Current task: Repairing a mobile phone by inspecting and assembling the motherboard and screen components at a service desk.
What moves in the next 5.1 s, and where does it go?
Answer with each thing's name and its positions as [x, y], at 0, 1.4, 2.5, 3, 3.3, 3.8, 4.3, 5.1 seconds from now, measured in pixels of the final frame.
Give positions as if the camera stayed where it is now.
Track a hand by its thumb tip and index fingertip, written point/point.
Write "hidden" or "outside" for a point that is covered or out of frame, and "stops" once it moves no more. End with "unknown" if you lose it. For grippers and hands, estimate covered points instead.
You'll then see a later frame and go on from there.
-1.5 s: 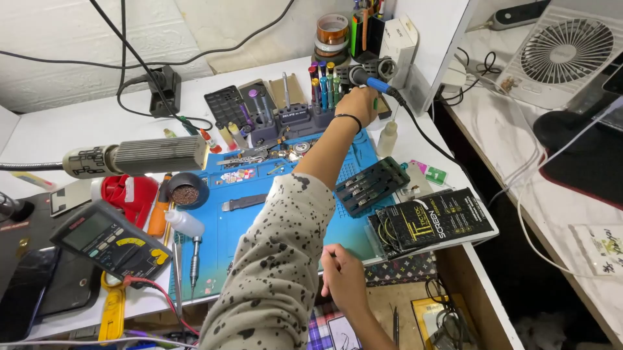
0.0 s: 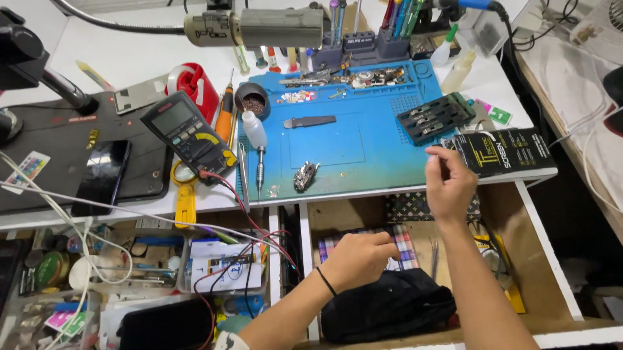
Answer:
black and yellow screen assembly pouch: [501, 152] [498, 154] [512, 150] [513, 147] [528, 133] [421, 166] [418, 172] [443, 176]
left hand: [382, 251]/[395, 259] [396, 279]/[397, 285] [489, 173]/[511, 115] [484, 163]/[518, 100] [501, 168]/[518, 88] [425, 218]/[385, 138] [394, 184]/[365, 131] [421, 200]/[426, 203]
right hand: [434, 158]/[425, 152] [466, 189]/[485, 140] [519, 185]/[533, 178] [517, 187]/[527, 178] [528, 183]/[545, 178] [420, 175]/[377, 166] [452, 164]/[403, 147] [486, 159]/[419, 153]

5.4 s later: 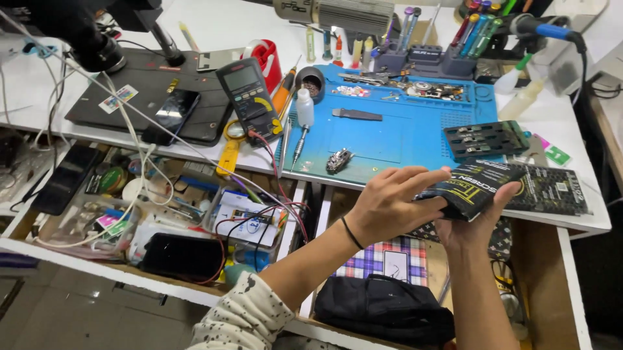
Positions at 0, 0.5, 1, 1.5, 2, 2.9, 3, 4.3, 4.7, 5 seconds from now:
black and yellow screen assembly pouch: [471, 189] [472, 188] [472, 187] [486, 186] [489, 185] [488, 184] [486, 185] [488, 185] [489, 185] [494, 185]
dark blue smartphone with glossy screen: [171, 117] [171, 117] [174, 112] [175, 108] [171, 113] [158, 115] [158, 118] [160, 112] [167, 116] [165, 114]
left hand: [446, 206]/[441, 204] [407, 219]/[408, 214] [176, 134]/[164, 120] [190, 110]/[164, 112] [182, 132]/[136, 108] [175, 142]/[108, 116] [173, 144]/[108, 119] [174, 139]/[105, 112] [174, 133]/[113, 100] [166, 137]/[137, 119]
right hand: [516, 188]/[460, 164] [519, 190]/[462, 166] [513, 191]/[462, 165] [526, 193]/[479, 163] [530, 193]/[480, 165] [527, 191]/[478, 165] [522, 191]/[477, 164] [525, 191]/[481, 165] [524, 189]/[482, 163] [531, 191]/[485, 162]

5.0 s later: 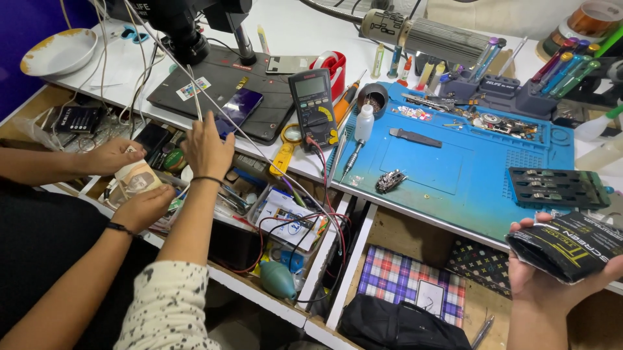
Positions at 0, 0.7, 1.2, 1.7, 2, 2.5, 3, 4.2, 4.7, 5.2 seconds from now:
black and yellow screen assembly pouch: [569, 244] [546, 244] [532, 239] [526, 238] [528, 240] [529, 239] [538, 243] [528, 245] [536, 241] [538, 245]
dark blue smartphone with glossy screen: [236, 112] [255, 116] [255, 116] [255, 116] [255, 116] [255, 116] [255, 116] [238, 115] stops
left hand: [232, 132]/[210, 112] [497, 265]/[503, 235] [472, 243]/[479, 242] [477, 249]/[479, 245] [479, 249]/[476, 248] [482, 251]/[480, 249] [370, 240]/[369, 250] [226, 125]/[219, 111] [218, 139]/[211, 109] [199, 135]/[197, 143]
right hand: [620, 261]/[560, 216] [610, 255]/[541, 222] [584, 247]/[524, 218] [573, 244]/[521, 209] [561, 246]/[516, 213] [572, 246]/[538, 208] [585, 251]/[537, 217] [560, 240]/[534, 219] [576, 248]/[533, 217] [579, 253]/[535, 218]

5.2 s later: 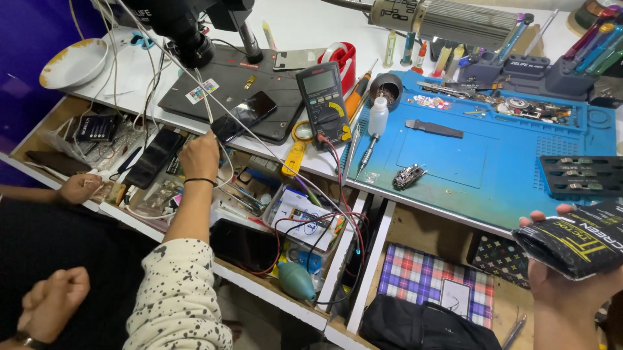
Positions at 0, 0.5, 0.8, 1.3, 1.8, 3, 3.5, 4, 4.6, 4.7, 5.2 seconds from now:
black and yellow screen assembly pouch: [576, 240] [575, 239] [577, 238] [579, 235] [590, 237] [596, 247] [615, 250] [609, 246] [574, 231] [572, 233] [549, 229]
dark blue smartphone with glossy screen: [243, 116] [243, 116] [245, 114] [246, 111] [260, 119] stops
left hand: [210, 137]/[209, 145] [210, 140]/[207, 142] [249, 145]/[245, 106] [276, 106]/[258, 93] [213, 157]/[202, 140] [534, 262]/[538, 267] [518, 262]/[521, 253] [519, 269]/[520, 287] [508, 247]/[480, 230] [506, 249]/[500, 245] [501, 241]/[491, 249]
right hand: outside/[572, 210] outside/[579, 209] outside/[579, 208] outside/[584, 205] outside/[587, 206] outside/[575, 211] outside/[615, 214] outside/[608, 207] outside/[546, 205] outside/[545, 205] [580, 233]/[510, 200]

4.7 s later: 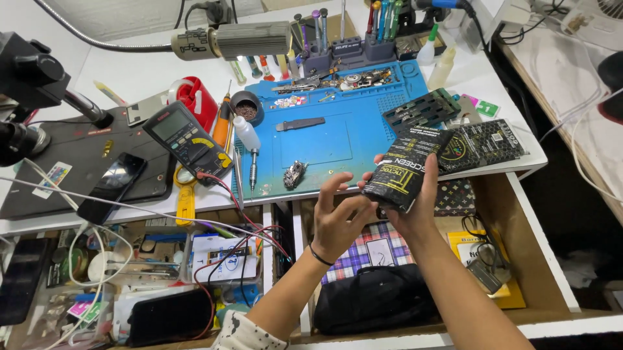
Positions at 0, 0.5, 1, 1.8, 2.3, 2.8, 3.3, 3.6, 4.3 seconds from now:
black and yellow screen assembly pouch: [407, 168] [394, 172] [407, 177] [405, 180] [388, 188] [391, 185] [390, 183] [383, 182] [382, 180]
left hand: [374, 202]/[367, 201] [370, 197]/[366, 207] [381, 204]/[380, 212] [352, 191]/[363, 175] [361, 194]/[362, 191] [363, 194]/[365, 189] [360, 192]/[362, 188] [353, 189]/[355, 187] [351, 188]/[352, 185]
right hand: [435, 155]/[386, 155] [410, 166]/[365, 162] [435, 158]/[390, 155] [429, 166]/[384, 160] [407, 172]/[360, 172] [413, 174]/[364, 173] [412, 177]/[367, 168] [368, 182]/[370, 165] [362, 187]/[382, 168]

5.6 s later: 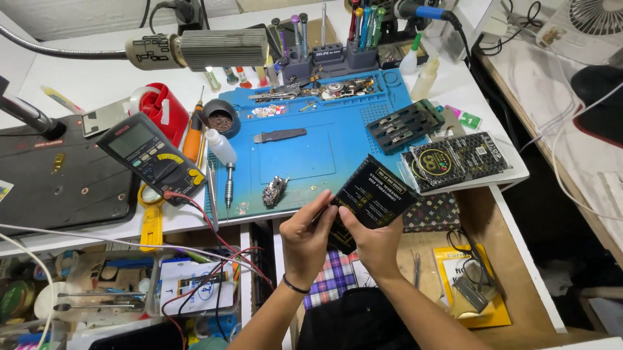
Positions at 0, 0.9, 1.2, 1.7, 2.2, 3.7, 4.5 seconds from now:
black and yellow screen assembly pouch: [370, 201] [384, 191] [384, 191] [384, 192] [380, 192] [386, 187] [379, 185]
left hand: [336, 209]/[331, 191] [339, 206]/[344, 192] [350, 217]/[341, 192] [343, 214]/[348, 197] [335, 209]/[329, 196] [344, 218]/[348, 205] [342, 216]/[343, 212]
right hand: [338, 212]/[368, 191] [388, 176]/[385, 178] [379, 182]/[383, 178] [369, 192]/[378, 177] [364, 192]/[374, 181] [377, 202]/[377, 158] [396, 189]/[373, 164]

